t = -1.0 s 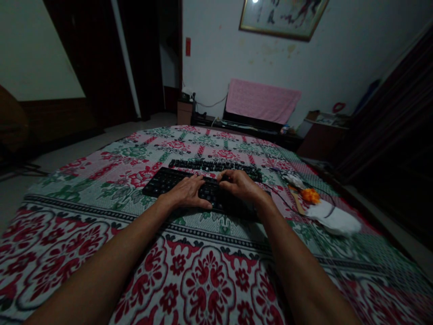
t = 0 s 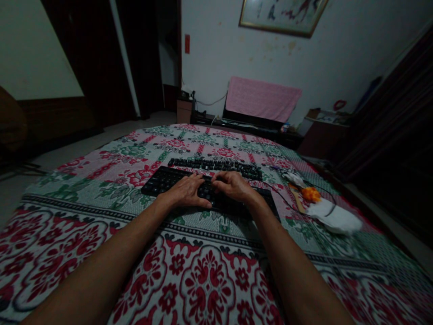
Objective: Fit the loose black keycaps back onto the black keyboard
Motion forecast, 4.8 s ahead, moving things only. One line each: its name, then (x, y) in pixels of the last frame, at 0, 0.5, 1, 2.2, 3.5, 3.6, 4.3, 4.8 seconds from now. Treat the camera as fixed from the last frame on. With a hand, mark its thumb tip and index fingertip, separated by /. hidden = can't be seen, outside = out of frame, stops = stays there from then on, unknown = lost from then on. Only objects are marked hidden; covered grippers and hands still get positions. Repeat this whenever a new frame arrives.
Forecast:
left hand: (209, 207)/(208, 181) (209, 206)/(208, 181) (209, 207)/(207, 182) (210, 207)/(207, 182) (209, 206)/(208, 181) (208, 205)/(208, 181) (218, 186)/(219, 188) (220, 184)/(222, 184)
right hand: (214, 184)/(212, 185) (213, 183)/(211, 185) (217, 185)/(214, 187) (215, 185)/(211, 187) (213, 181)/(210, 183) (214, 179)/(211, 184) (218, 178)/(215, 174) (221, 215)/(218, 180)

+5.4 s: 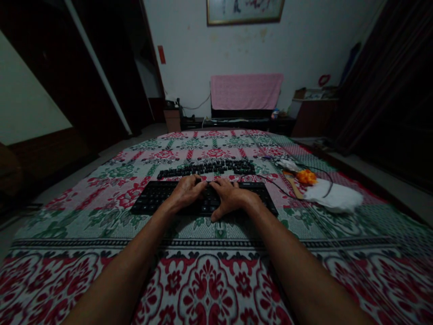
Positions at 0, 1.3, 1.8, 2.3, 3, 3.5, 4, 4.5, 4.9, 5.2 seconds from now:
black-handled keycap puller tool: (198, 181) (184, 174) (182, 172) (183, 173) (184, 173) (183, 174) (185, 175) (184, 179) (190, 184) (189, 182)
black keycap: hidden hidden (231, 179) (235, 170) (232, 172) (233, 169) (232, 172) hidden hidden hidden
left hand: (207, 182)/(205, 186) (195, 172)/(194, 177) (192, 171)/(192, 176) (192, 171)/(192, 176) (193, 171)/(192, 176) (193, 171)/(192, 176) (196, 177)/(192, 176) (195, 188)/(194, 181) (196, 194)/(196, 189) (197, 191)/(196, 188)
right hand: (213, 222)/(209, 184) (204, 199)/(200, 197) (232, 177)/(229, 176) (236, 172)/(235, 168) (235, 174)/(232, 171) (234, 165)/(233, 168) (237, 170)/(234, 169) (216, 179)/(212, 179) stops

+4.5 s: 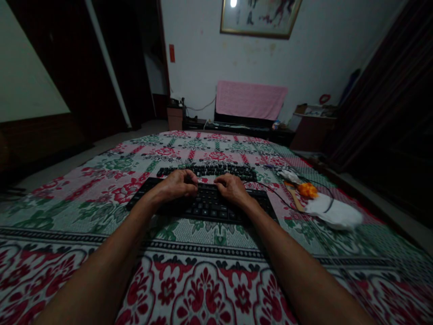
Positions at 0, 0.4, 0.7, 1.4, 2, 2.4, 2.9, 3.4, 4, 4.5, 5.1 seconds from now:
black-handled keycap puller tool: (187, 179) (192, 185) (191, 183) (199, 183) (191, 181) (196, 182) (195, 183) (198, 151) (199, 166) (183, 161) (180, 161)
black keycap: hidden hidden hidden hidden hidden hidden hidden hidden (205, 182) (216, 175) (233, 183)
left hand: (198, 190)/(197, 183) (198, 196)/(199, 190) (200, 194)/(198, 190) (203, 191)/(202, 189) (202, 189)/(198, 185) (202, 189)/(200, 187) (203, 191)/(200, 188) (208, 167)/(200, 167) (210, 170)/(202, 172) (196, 162)/(190, 164) (192, 161)/(187, 163)
right hand: (218, 183)/(214, 182) (218, 184)/(215, 183) (218, 185)/(214, 183) (217, 186)/(214, 186) (217, 186)/(214, 186) (217, 186)/(214, 185) (217, 187)/(214, 185) (217, 187)/(214, 186) (209, 184)/(204, 183) (216, 177)/(214, 173) (236, 185)/(233, 183)

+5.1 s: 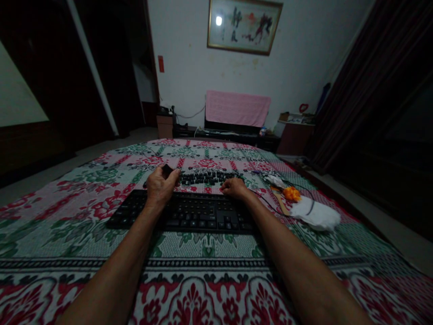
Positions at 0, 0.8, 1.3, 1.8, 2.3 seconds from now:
black keycap: (222, 190) (222, 188) (217, 184) stops
right hand: (225, 192)/(222, 190) (227, 192)/(223, 190) (221, 183)/(218, 184) stops

